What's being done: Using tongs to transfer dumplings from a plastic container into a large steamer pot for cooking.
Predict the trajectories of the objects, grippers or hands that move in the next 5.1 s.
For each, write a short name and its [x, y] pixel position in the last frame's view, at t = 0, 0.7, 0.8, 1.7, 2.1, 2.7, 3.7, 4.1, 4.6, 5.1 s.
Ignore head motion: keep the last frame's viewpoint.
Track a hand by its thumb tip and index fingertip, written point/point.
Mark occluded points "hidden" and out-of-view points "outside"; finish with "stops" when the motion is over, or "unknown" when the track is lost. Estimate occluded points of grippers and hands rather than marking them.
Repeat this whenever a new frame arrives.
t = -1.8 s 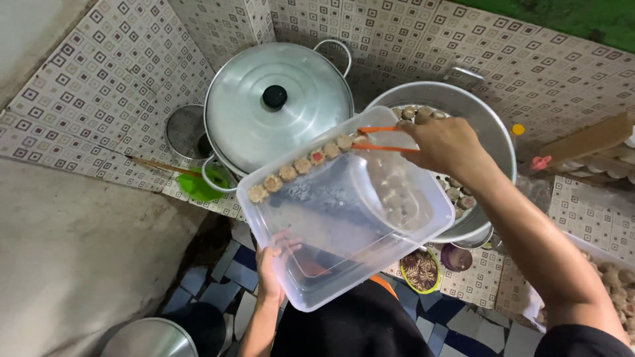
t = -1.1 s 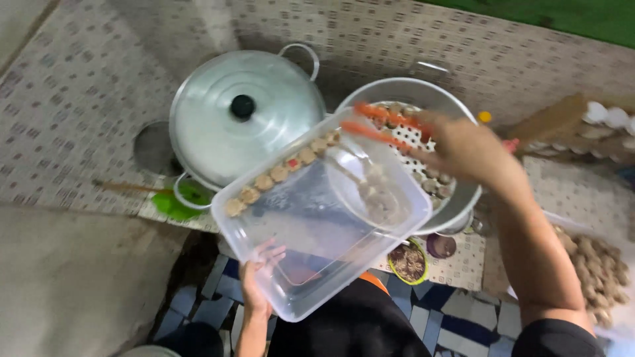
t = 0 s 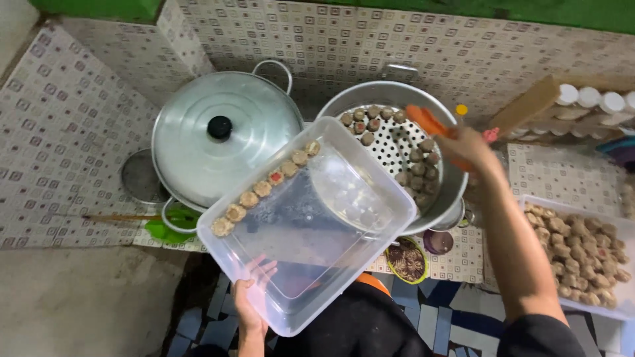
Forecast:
clear plastic container: [306, 226] [310, 224] [311, 225] [303, 227] [302, 230] [304, 225] [317, 215] [301, 229] stops
orange tongs: [439, 134] [363, 129] [368, 138] [428, 123] [414, 126] [423, 138] [263, 247] [400, 128] [434, 154] [432, 152]
left hand: [251, 281]/[263, 260] [253, 280]/[264, 261] [254, 282]/[262, 262] [249, 281]/[263, 261] [246, 282]/[257, 261] [251, 281]/[262, 260] [260, 274]/[249, 252] [245, 284]/[257, 264] stops
right hand: [435, 138]/[443, 141] [366, 129]/[352, 120] [378, 139]/[362, 127] [423, 132]/[439, 129] [413, 135]/[426, 137] [420, 142]/[421, 155] [281, 261]/[279, 238] [406, 159]/[418, 139] [425, 152]/[440, 171] [420, 165]/[433, 173]

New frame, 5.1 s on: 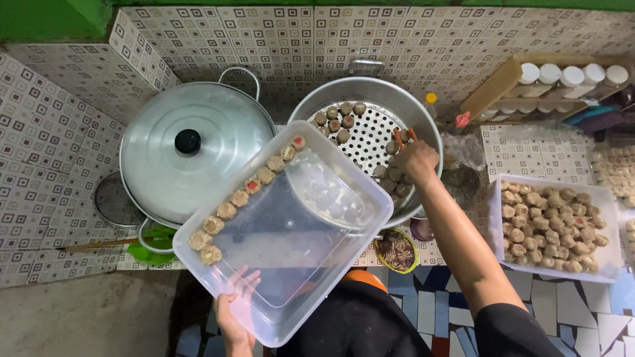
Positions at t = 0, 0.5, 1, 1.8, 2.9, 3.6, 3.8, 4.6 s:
clear plastic container: [283, 233] [284, 234] [278, 237] [287, 230] [295, 225] [280, 234] stops
orange tongs: [407, 142] [413, 135] [466, 145] [296, 217] [279, 242] [452, 219] [442, 226] [408, 146]
brown dumpling: hidden hidden [455, 104] [265, 207] [241, 234] [225, 238] stops
left hand: [233, 295]/[245, 272] [234, 296]/[244, 272] [232, 300]/[214, 267] [235, 299]/[227, 266] [241, 291]/[243, 268] [229, 299]/[214, 265] stops
right hand: [396, 155]/[410, 162] [408, 147]/[419, 151] [463, 163]/[466, 148] [310, 234]/[306, 206] [293, 262]/[294, 233] [436, 229]/[446, 225] [436, 234]/[444, 234] [411, 155]/[408, 147]

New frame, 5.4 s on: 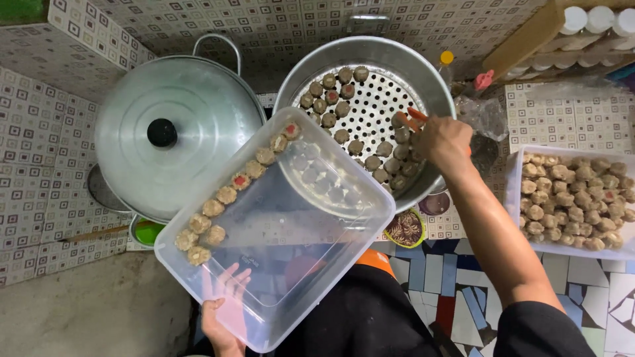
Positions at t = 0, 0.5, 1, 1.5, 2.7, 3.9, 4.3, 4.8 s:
clear plastic container: [275, 229] [274, 232] [272, 233] [275, 232] [283, 227] [281, 227] [284, 225] [300, 217]
orange tongs: [421, 125] [497, 214] [455, 215] [465, 211] [412, 128] [255, 222] [270, 226] [268, 223]
pale-topped dumpling: [279, 144] [279, 148] [277, 148] [279, 146] [282, 142] [258, 160] [264, 158] [285, 142]
dumpling with red dot: [292, 130] [292, 134] [289, 135] [291, 134] [293, 129] [267, 151] [272, 149] [295, 131]
yellow-topped dumpling: [198, 255] [198, 257] [197, 258] [199, 257] [202, 254] [203, 252] [205, 249] [212, 246]
brown dumpling: [214, 235] [227, 244] [224, 245] [226, 244] [229, 240] [221, 239] [224, 235] [227, 232]
brown dumpling: hidden hidden hidden hidden hidden [214, 230] [240, 220] [238, 216]
left hand: [219, 302]/[207, 265] [223, 303]/[204, 265] [221, 304]/[204, 265] [220, 302]/[204, 265] [226, 299]/[231, 269] [226, 287]/[207, 263] [228, 285]/[210, 260] [240, 280]/[238, 262]
right hand: [417, 134]/[422, 119] [489, 214]/[489, 227] [451, 206]/[451, 218] [458, 210]/[463, 214] [414, 146]/[427, 140] [275, 232]/[260, 205] [292, 249]/[281, 210] [294, 245]/[286, 209]

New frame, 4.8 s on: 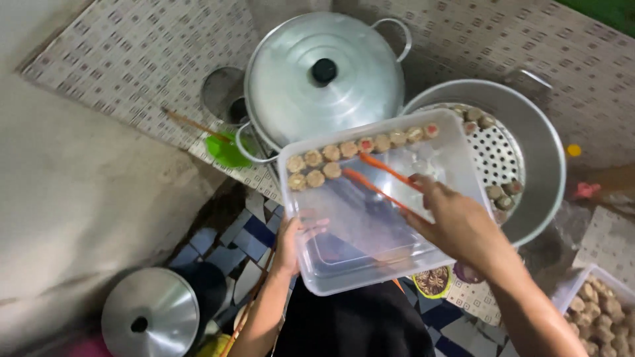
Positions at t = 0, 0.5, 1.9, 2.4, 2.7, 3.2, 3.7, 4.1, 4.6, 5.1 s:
clear plastic container: [385, 202] [371, 208] [385, 203] [366, 207] [369, 214] [374, 216] [385, 216] [386, 213] [379, 210] [377, 198]
orange tongs: [392, 184] [528, 146] [383, 181] [435, 164] [552, 188] [528, 201] [565, 174] [503, 175] [375, 200] [412, 176]
pale-topped dumpling: [415, 134] [415, 137] [413, 136] [415, 144] [417, 150] [417, 150] [416, 150] [415, 151] [406, 144] [401, 129]
dumpling with red dot: [431, 130] [432, 133] [430, 133] [429, 136] [433, 148] [433, 146] [431, 148] [431, 146] [422, 139] [417, 122]
yellow-topped dumpling: [297, 181] [297, 181] [297, 179] [293, 181] [301, 188] [303, 192] [302, 193] [303, 192] [295, 194] [288, 191]
pale-topped dumpling: hidden hidden [351, 166] [346, 167] [352, 175] [361, 175] [362, 174] [364, 174] [355, 171] [349, 162]
dumpling with red dot: hidden hidden hidden hidden hidden hidden [546, 151] [461, 137] [341, 195] [373, 168]
left hand: [304, 223]/[306, 208] [300, 226]/[313, 213] [306, 222]/[296, 197] [298, 226]/[312, 216] [300, 232]/[305, 208] [302, 234]/[315, 222] [305, 230]/[317, 220] [306, 232]/[316, 219] [303, 239]/[305, 218] [297, 236]/[299, 212]
right hand: [407, 214]/[413, 181] [521, 140]/[525, 158] [399, 206]/[402, 170] [445, 191]/[450, 167] [557, 203]/[543, 164] [517, 201]/[527, 209] [558, 199]/[569, 199] [506, 204]/[506, 169] [402, 217]/[387, 190] [434, 197]/[423, 165]

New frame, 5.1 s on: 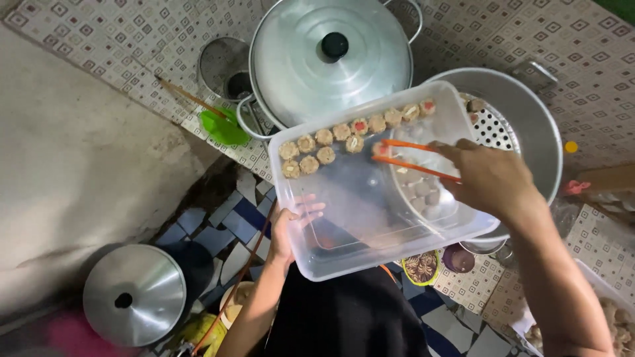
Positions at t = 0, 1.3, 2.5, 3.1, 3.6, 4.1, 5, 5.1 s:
clear plastic container: [381, 181] [376, 185] [370, 186] [362, 189] [363, 190] [373, 190] [363, 181] [363, 181]
orange tongs: [422, 160] [410, 165] [420, 182] [490, 139] [491, 148] [536, 115] [470, 141] [470, 142]
pale-topped dumpling: [354, 144] [351, 147] [343, 152] [341, 152] [342, 152] [345, 153] [335, 152] [335, 152]
dumpling with red dot: [381, 150] [368, 144] [360, 146] [358, 146] [359, 147] [362, 148] [351, 144] [351, 144]
brown dumpling with red topping: hidden [484, 106] [484, 106] [484, 106] [487, 107] [503, 62] [425, 105] [425, 105]
left hand: [298, 216]/[300, 192] [301, 216]/[302, 191] [298, 215]/[304, 195] [293, 214]/[288, 180] [292, 214]/[286, 179] [296, 215]/[306, 197] [286, 217]/[297, 194] [286, 217]/[296, 195]
right hand: [443, 181]/[434, 149] [418, 188]/[422, 169] [434, 207]/[438, 175] [482, 152]/[500, 155] [488, 157]/[497, 150] [531, 154]/[537, 113] [475, 176]/[477, 132] [476, 174]/[477, 133]

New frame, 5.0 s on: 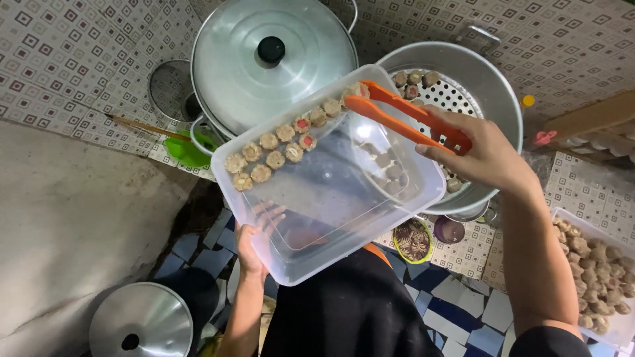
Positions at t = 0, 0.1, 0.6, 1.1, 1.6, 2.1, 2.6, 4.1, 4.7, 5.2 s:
clear plastic container: [327, 176] [328, 175] [321, 171] [357, 195] [338, 195] [255, 200] [229, 221] [388, 208] [385, 205] [388, 209]
orange tongs: [410, 118] [410, 118] [420, 114] [439, 119] [453, 142] [445, 144] [458, 138] [434, 212] [400, 207] [405, 201]
pale-topped dumpling: [347, 98] [347, 99] [338, 95] [375, 118] [358, 118] [274, 114] [233, 131] [431, 141] [430, 140] [438, 148]
dumpling with red dot: [363, 91] [361, 91] [354, 86] [364, 98] [373, 110] [289, 102] [247, 116] [450, 139] [449, 139] [457, 148]
yellow-topped dumpling: [242, 181] [243, 182] [235, 181] [266, 188] [248, 196] [171, 220] [149, 252] [298, 179] [297, 173] [303, 171]
brown dumpling: [261, 174] [261, 174] [253, 173] [284, 182] [267, 189] [189, 209] [163, 240] [317, 178] [316, 173] [321, 173]
brown dumpling: [275, 160] [275, 160] [267, 157] [300, 170] [281, 176] [203, 192] [173, 222] [335, 171] stops
pale-topped dumpling: [294, 153] [294, 153] [287, 150] [319, 165] [303, 170] [226, 181] [192, 210] [352, 181] [353, 176] [357, 169]
dumpling with red dot: [308, 142] [308, 142] [300, 138] [333, 156] [316, 159] [239, 166] [202, 193] [365, 168] [365, 162] [374, 162]
brown dumpling with red topping: [358, 91] [359, 91] [370, 84] [387, 86] [399, 110] [387, 112] [399, 106] [384, 163] [383, 158] [392, 163]
left hand: [258, 228]/[265, 203] [257, 228]/[265, 203] [251, 228]/[259, 201] [279, 235]/[285, 211] [262, 242]/[260, 211] [191, 274]/[175, 232] [169, 305]/[155, 260] [296, 232]/[313, 211] [295, 225]/[312, 205] [296, 223]/[312, 202]
right hand: [421, 151]/[416, 107] [422, 149]/[416, 108] [433, 149]/[432, 104] [448, 155]/[455, 110] [466, 180]/[470, 132] [462, 182]/[461, 129] [473, 184]/[477, 123] [437, 233]/[434, 194] [412, 222]/[406, 190] [425, 230]/[425, 199]

